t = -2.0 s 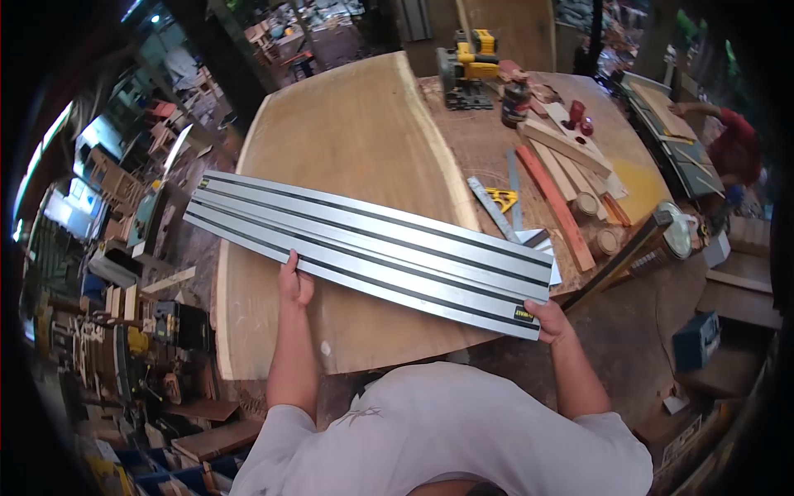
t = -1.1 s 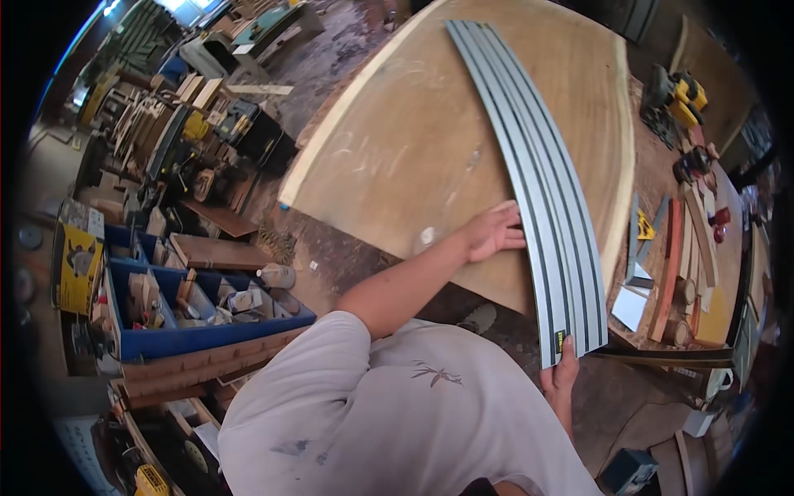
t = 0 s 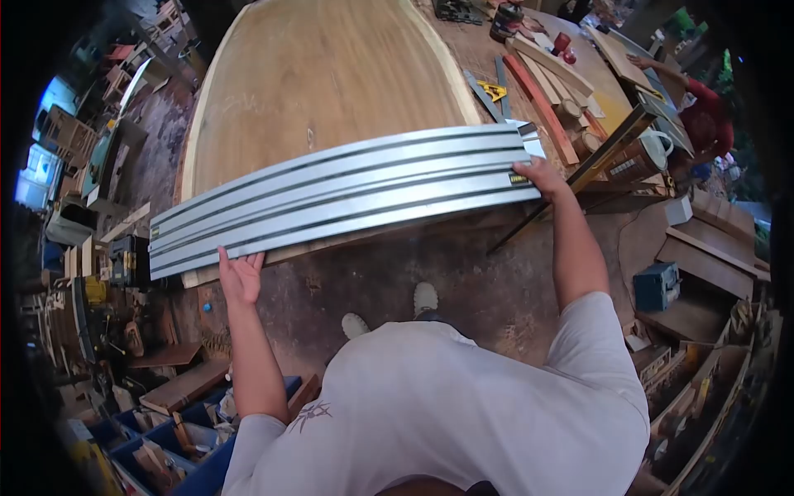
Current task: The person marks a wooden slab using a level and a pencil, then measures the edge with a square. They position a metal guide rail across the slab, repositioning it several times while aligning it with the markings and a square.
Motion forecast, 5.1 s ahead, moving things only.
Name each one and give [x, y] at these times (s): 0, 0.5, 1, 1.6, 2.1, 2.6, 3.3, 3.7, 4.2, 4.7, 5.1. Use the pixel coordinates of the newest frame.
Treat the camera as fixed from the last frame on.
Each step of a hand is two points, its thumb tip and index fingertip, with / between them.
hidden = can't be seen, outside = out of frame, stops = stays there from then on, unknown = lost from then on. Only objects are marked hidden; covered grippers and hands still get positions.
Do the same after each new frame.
long metal guide rail with black stripes: [335, 190] [339, 156] [332, 121] [331, 113] stops
steel try square with dark handle: [489, 103] [489, 103] [489, 103] [497, 108] [516, 97] [503, 188] [504, 191] [493, 194] stops
left hand: [219, 246]/[237, 232] [226, 204]/[244, 207] [225, 167]/[229, 168] [368, 204]/[367, 205] [439, 199]/[433, 198] [497, 201]/[492, 174] [470, 206]/[478, 193] [495, 224]/[492, 200] stops
right hand: [514, 165]/[511, 163] [485, 122]/[487, 127] [462, 91]/[474, 96] [524, 134]/[515, 124] [523, 135]/[523, 124] [533, 172]/[520, 173] [520, 173]/[513, 154] stops

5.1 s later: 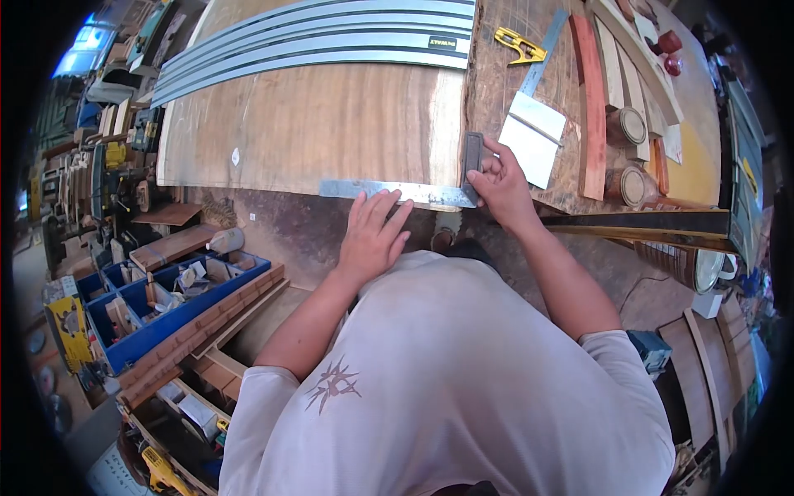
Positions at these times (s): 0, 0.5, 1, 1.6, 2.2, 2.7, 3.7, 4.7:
left hand: [404, 234]/[410, 204] [400, 235]/[409, 207] [401, 232]/[411, 207] [399, 230]/[409, 203] [397, 229]/[407, 201] [370, 223]/[373, 191] [384, 231]/[384, 193] [384, 237]/[374, 196]

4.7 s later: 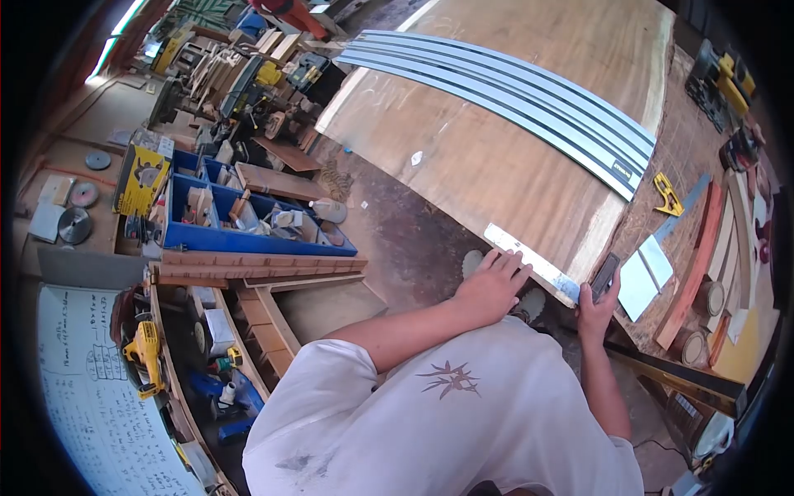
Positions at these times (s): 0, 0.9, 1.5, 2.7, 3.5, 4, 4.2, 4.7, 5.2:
long metal guide rail with black stripes: [502, 84] [502, 84] [502, 84] [502, 84] [492, 82] [464, 131] [443, 164] [471, 172] [472, 156]
steel try square with dark handle: [546, 269] [543, 271] [549, 271] [679, 226] stops
left hand: [517, 299]/[528, 264] [514, 301]/[529, 265] [510, 301]/[524, 263] [390, 263]/[386, 248] [343, 61]/[346, 67] [332, 85]/[334, 85] [313, 115]/[317, 115] [317, 115]/[319, 123] [319, 113]/[323, 122]
right hand: [587, 285]/[616, 267] [588, 284]/[617, 267] [589, 285]/[616, 268] [676, 257]/[690, 261] [636, 179]/[652, 204] [609, 231]/[618, 248] [593, 282]/[603, 294] [587, 273]/[597, 296] [587, 268]/[597, 293]

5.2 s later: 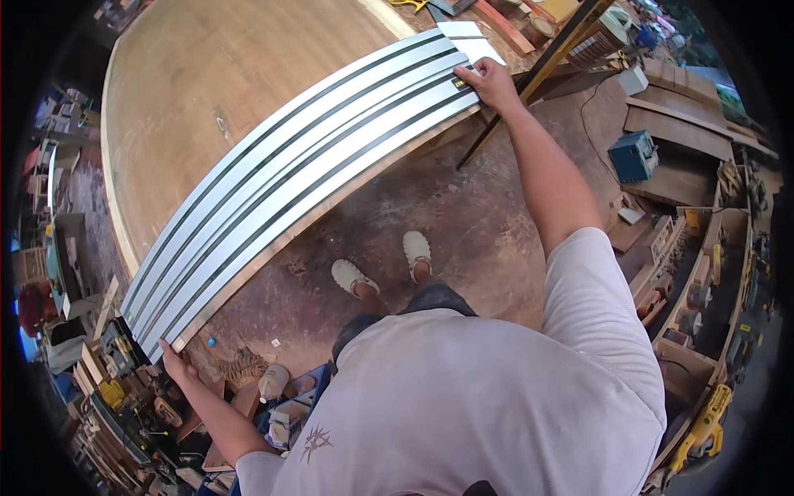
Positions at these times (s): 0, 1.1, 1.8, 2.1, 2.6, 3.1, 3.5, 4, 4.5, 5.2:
long metal guide rail with black stripes: [275, 171] [286, 173] [259, 194] [243, 209] [240, 212] [274, 178] [295, 154] [293, 155] [235, 219] [230, 218]
right hand: [455, 73]/[477, 77] [465, 80]/[478, 90] [469, 78]/[477, 84] [472, 77]/[481, 88] [472, 76]/[476, 87] [467, 77]/[479, 93] [465, 79]/[476, 92] [467, 80]/[472, 88] [473, 75]/[475, 88] [466, 75]/[471, 90]

